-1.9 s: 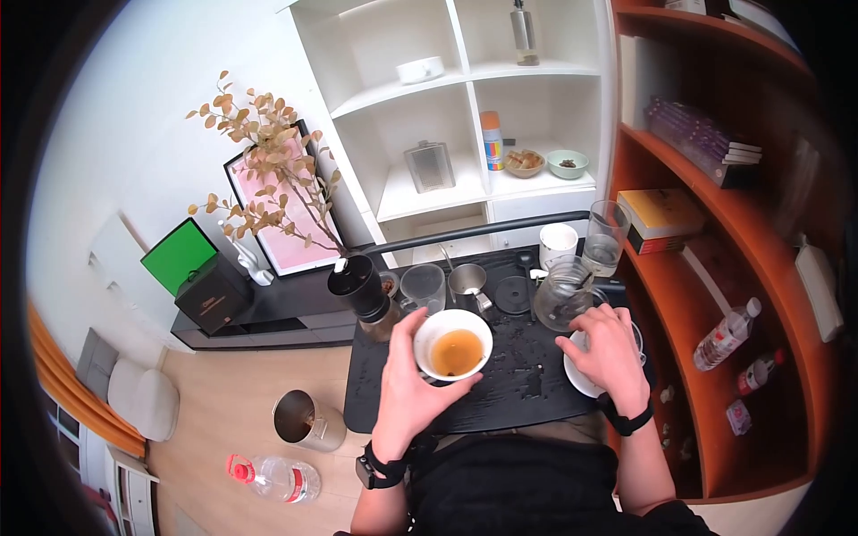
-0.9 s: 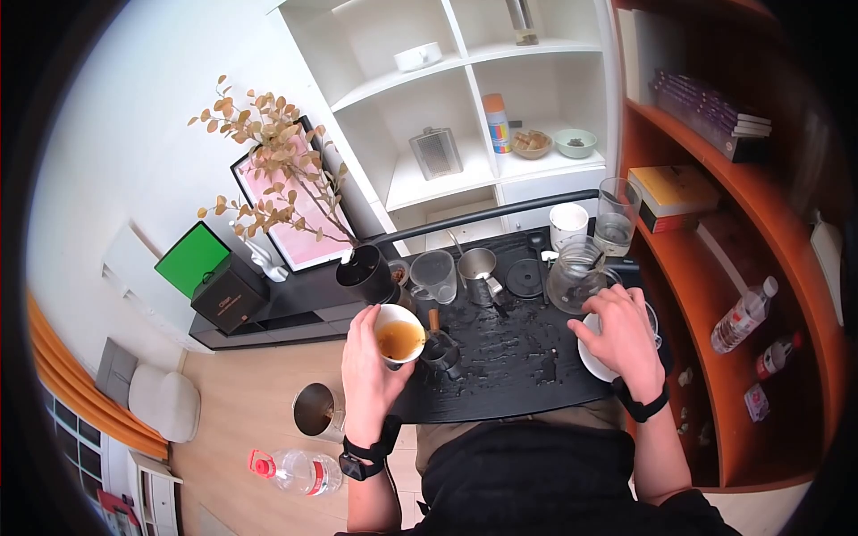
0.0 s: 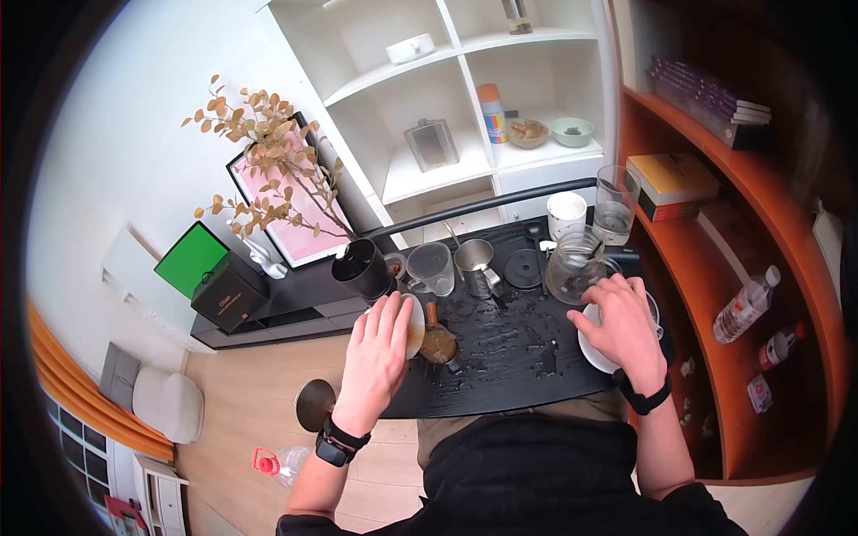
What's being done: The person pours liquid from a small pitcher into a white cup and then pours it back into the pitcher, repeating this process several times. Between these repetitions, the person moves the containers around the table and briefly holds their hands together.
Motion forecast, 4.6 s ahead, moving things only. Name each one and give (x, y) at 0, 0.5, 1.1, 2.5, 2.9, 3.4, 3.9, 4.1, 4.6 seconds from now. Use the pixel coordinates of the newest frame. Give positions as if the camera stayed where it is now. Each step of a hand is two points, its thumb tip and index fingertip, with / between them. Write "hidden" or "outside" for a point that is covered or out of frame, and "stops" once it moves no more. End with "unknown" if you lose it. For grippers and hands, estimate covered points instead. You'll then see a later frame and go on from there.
white ceramic cup: (409, 327) (391, 314) (411, 314) (489, 316) stops
small glass pitcher with wooden handle: (438, 346) (438, 346) (438, 346) (438, 346) (438, 346) (433, 345) (414, 332) (414, 322) (435, 316)
left hand: (398, 363)/(407, 296) (413, 345)/(435, 302) (424, 342)/(378, 273) (503, 339)/(463, 287) (482, 358)/(426, 291) (449, 359)/(419, 331) (431, 342)/(398, 316) (433, 331)/(399, 305) (445, 328)/(422, 291)

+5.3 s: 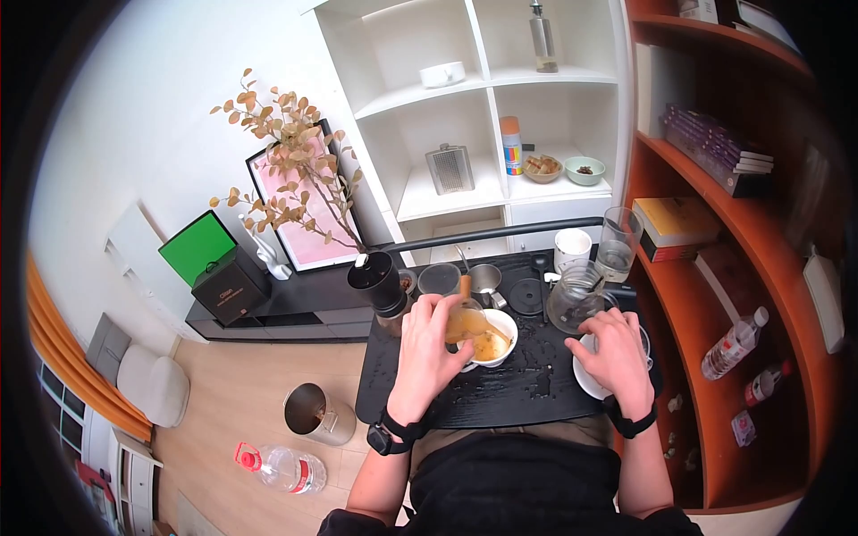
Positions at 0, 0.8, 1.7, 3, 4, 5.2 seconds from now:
white ceramic cup: (489, 339) (489, 339) (489, 339) (489, 339) (491, 337) (390, 333)
small glass pitcher with wooden handle: (464, 326) (475, 326) (455, 324) (441, 351) stops
left hand: (467, 341)/(460, 295) (476, 348)/(482, 302) (459, 344)/(451, 301) (453, 351)/(424, 317) (505, 362)/(464, 306) (413, 350)/(361, 305)

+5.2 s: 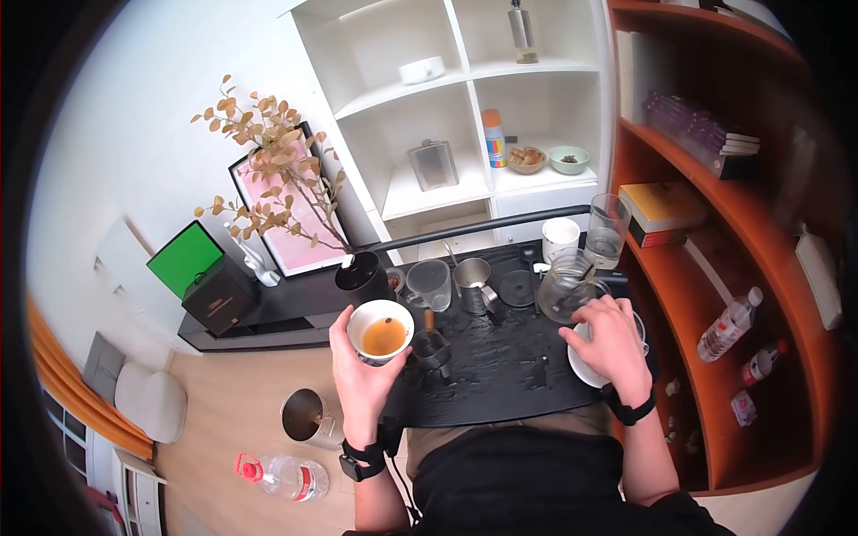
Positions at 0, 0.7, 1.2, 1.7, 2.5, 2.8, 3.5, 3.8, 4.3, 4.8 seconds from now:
white ceramic cup: (381, 334) (392, 338) (396, 335) (400, 335) (408, 335) (405, 334) (387, 332) (395, 333) (486, 341) (488, 332)
left hand: (405, 349)/(350, 307) (407, 356)/(371, 310) (403, 359)/(377, 310) (401, 367)/(387, 311) (398, 369)/(400, 310) (399, 366)/(395, 310) (412, 351)/(359, 315) (424, 355)/(370, 315) (499, 367)/(469, 314) (500, 357)/(473, 310)

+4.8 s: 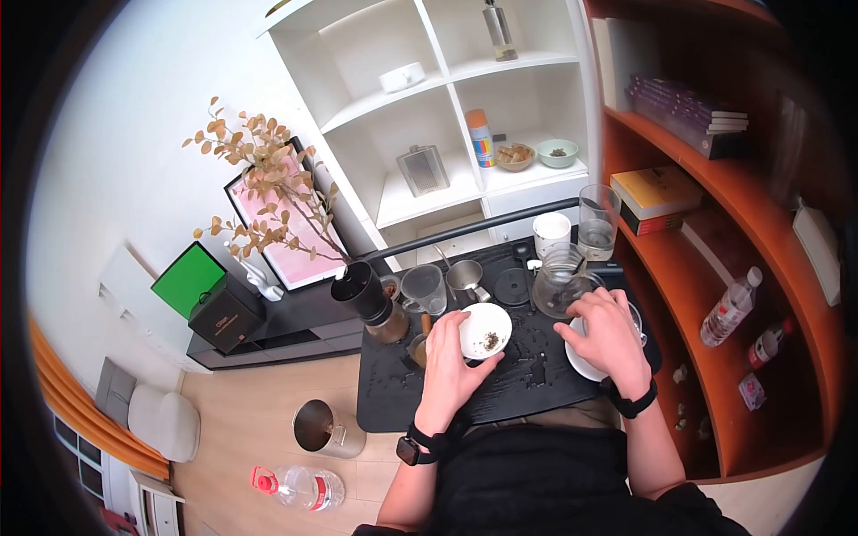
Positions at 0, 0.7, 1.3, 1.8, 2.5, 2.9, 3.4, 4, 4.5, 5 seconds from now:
white ceramic cup: (483, 332) (465, 352) stops
small glass pitcher with wooden handle: (421, 350) (421, 350) (417, 360) (402, 353) (424, 348) (431, 340) (439, 331) (446, 331) (442, 328) (403, 343)
left hand: (497, 356)/(466, 312) (460, 369)/(412, 314) (444, 362)/(417, 338) (433, 347)/(396, 321) (447, 349)/(427, 312) (447, 346)/(440, 303) (444, 339)/(457, 298) (445, 344)/(471, 304) (446, 343)/(459, 302) (426, 343)/(387, 320)

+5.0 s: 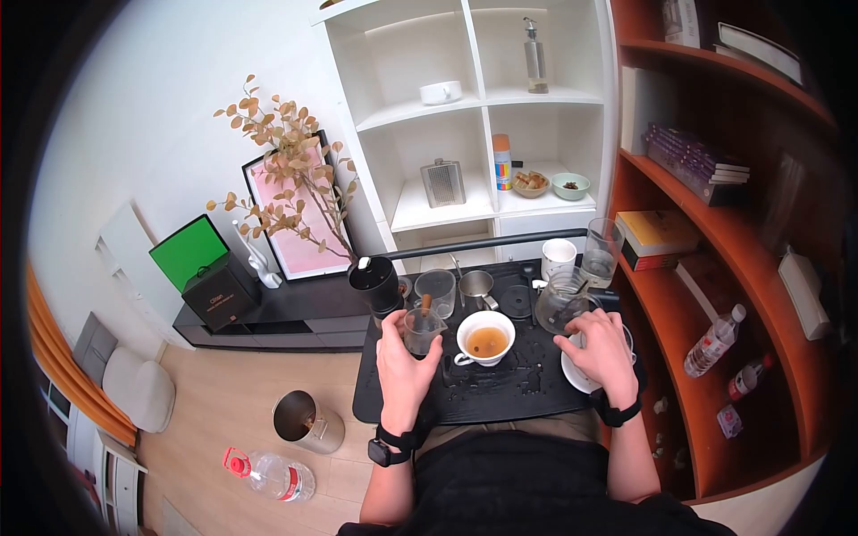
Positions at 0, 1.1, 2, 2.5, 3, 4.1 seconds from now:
white ceramic cup: (485, 339) (485, 339) (485, 339) (485, 339) (485, 339) (506, 335)
small glass pitcher with wooden handle: (421, 332) (440, 351) (454, 349) stops
left hand: (436, 339)/(404, 312) (451, 360)/(428, 337) (460, 357)/(440, 329) (463, 363)/(439, 332) (432, 335)/(434, 328) (517, 363)/(483, 310)

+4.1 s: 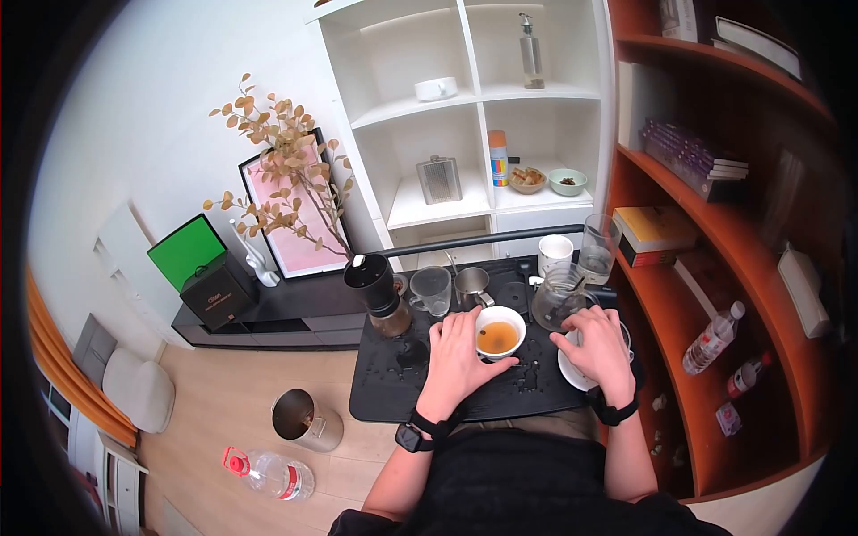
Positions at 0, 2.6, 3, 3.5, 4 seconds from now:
white ceramic cup: (499, 334) (420, 329) (423, 328) (435, 326) (422, 312)
left hand: (513, 361)/(478, 307) (427, 354)/(409, 303) (427, 357)/(416, 304) (427, 356)/(432, 299) (428, 345)/(455, 294)

